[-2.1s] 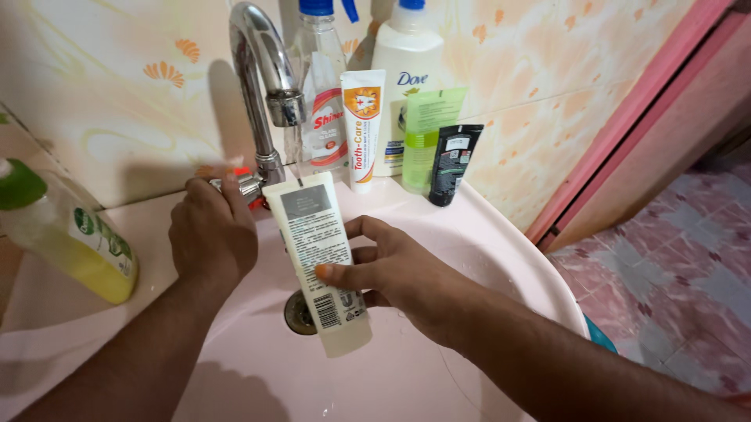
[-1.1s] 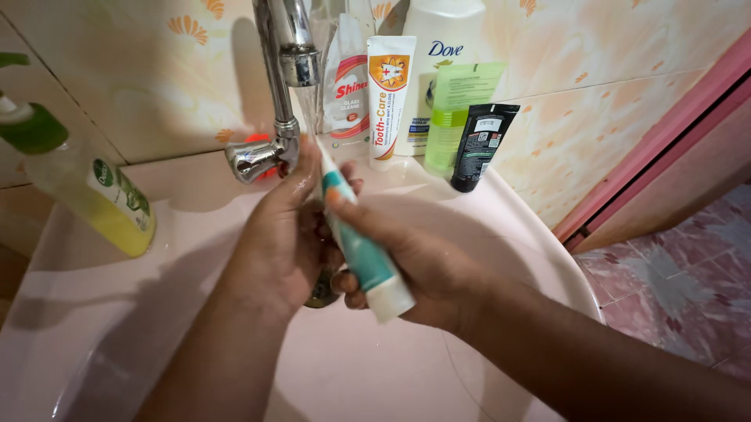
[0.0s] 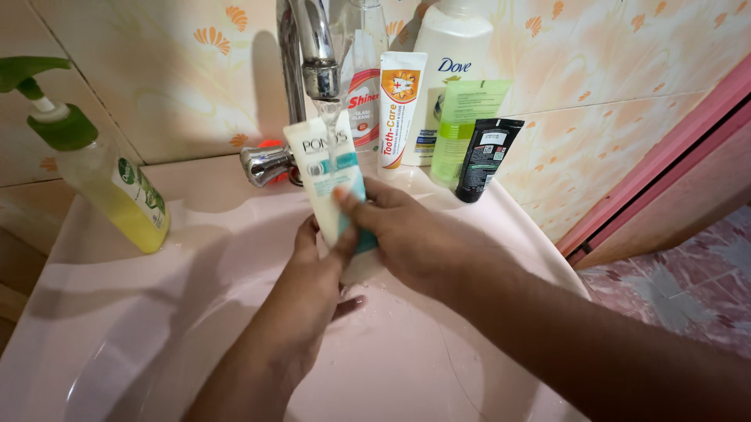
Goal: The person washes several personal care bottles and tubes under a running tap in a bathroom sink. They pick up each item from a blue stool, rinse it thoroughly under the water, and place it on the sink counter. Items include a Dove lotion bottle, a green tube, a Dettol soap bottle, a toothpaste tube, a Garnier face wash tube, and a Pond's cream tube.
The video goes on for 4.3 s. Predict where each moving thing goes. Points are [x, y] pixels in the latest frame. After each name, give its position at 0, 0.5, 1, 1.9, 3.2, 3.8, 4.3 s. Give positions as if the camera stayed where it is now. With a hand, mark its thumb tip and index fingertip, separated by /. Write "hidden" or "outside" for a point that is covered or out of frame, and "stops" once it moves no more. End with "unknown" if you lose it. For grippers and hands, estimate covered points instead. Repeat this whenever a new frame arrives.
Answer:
white and teal Pond's tube: [336, 193] [361, 150] [381, 173] [362, 202] [353, 228] [360, 221] [362, 218]
left hand: [349, 226]/[340, 225] [332, 217]/[344, 212] [337, 245]/[330, 254] [327, 186]/[334, 176] [309, 195]/[332, 200] [331, 184]/[333, 198] [337, 178]/[351, 185]
right hand: [346, 198]/[340, 196] [359, 181]/[348, 165] [356, 221]/[370, 191] [374, 184]/[359, 205] [369, 217]/[351, 215] [374, 207]/[349, 221] [378, 203]/[353, 215]

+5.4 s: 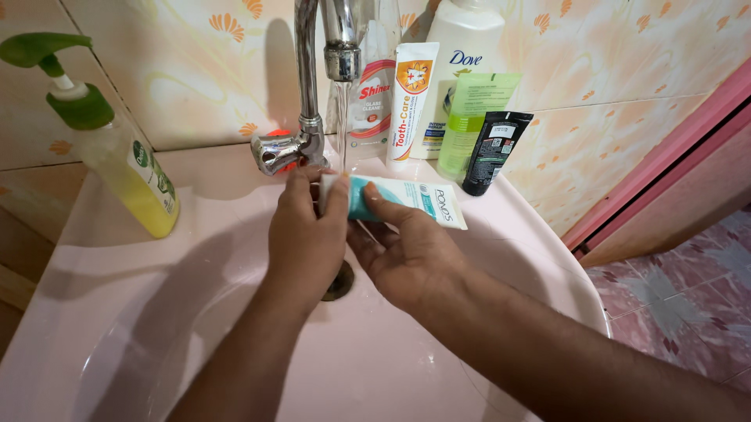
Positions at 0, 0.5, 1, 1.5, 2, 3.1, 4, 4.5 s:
white and teal Pond's tube: [392, 202] [388, 186] [375, 187] [382, 168] [396, 166] [330, 215] [437, 121] [440, 119]
left hand: [343, 181]/[332, 177] [350, 202]/[335, 188] [302, 196]/[314, 205] [327, 201]/[332, 206] [320, 194]/[315, 173] [333, 278]/[325, 259] [364, 254]/[363, 272] [366, 258]/[364, 277]
right hand: [373, 195]/[368, 198] [366, 203]/[376, 191] [380, 162]/[353, 187] [354, 187]/[358, 180] [371, 159]/[369, 174] [334, 157]/[343, 149] [451, 85]/[458, 70] [451, 94]/[460, 71]

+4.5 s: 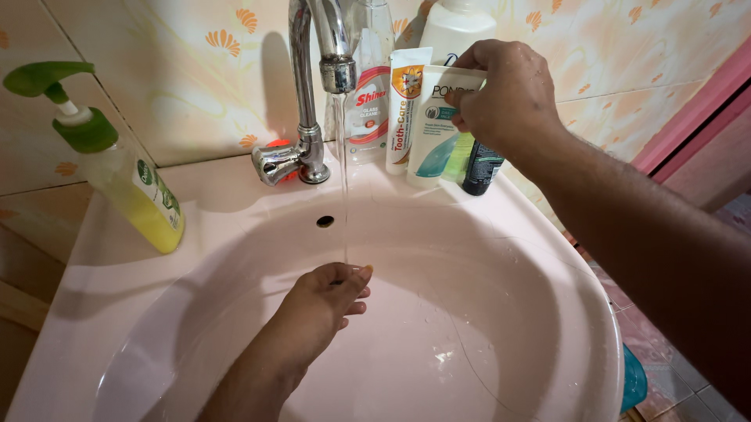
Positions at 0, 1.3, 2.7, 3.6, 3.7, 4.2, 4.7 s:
left hand: [370, 267]/[369, 286] [316, 153]/[325, 158] [227, 269]/[248, 260] [313, 166]/[320, 174] [322, 185]/[333, 190] [314, 170]/[342, 172] [274, 147]/[322, 160]
right hand: [448, 102]/[457, 78] [349, 150]/[333, 146] [291, 187]/[262, 194] [315, 209]/[300, 194] [318, 225]/[304, 207] [321, 170]/[311, 179] [327, 174]/[315, 166]

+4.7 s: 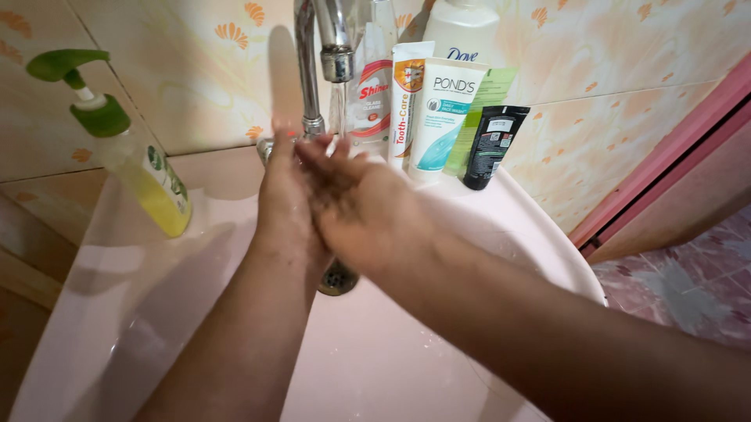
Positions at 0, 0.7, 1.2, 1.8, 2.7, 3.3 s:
left hand: [279, 132]/[326, 145] [261, 186]/[268, 188] [222, 229]/[247, 228] [197, 279]/[208, 273] [189, 305]/[212, 312] [275, 358]/[287, 369]
right hand: [330, 158]/[318, 150] [351, 123]/[318, 135] [343, 134]/[307, 146] [259, 156]/[237, 161] [348, 141]/[337, 133] [344, 127]/[332, 120]

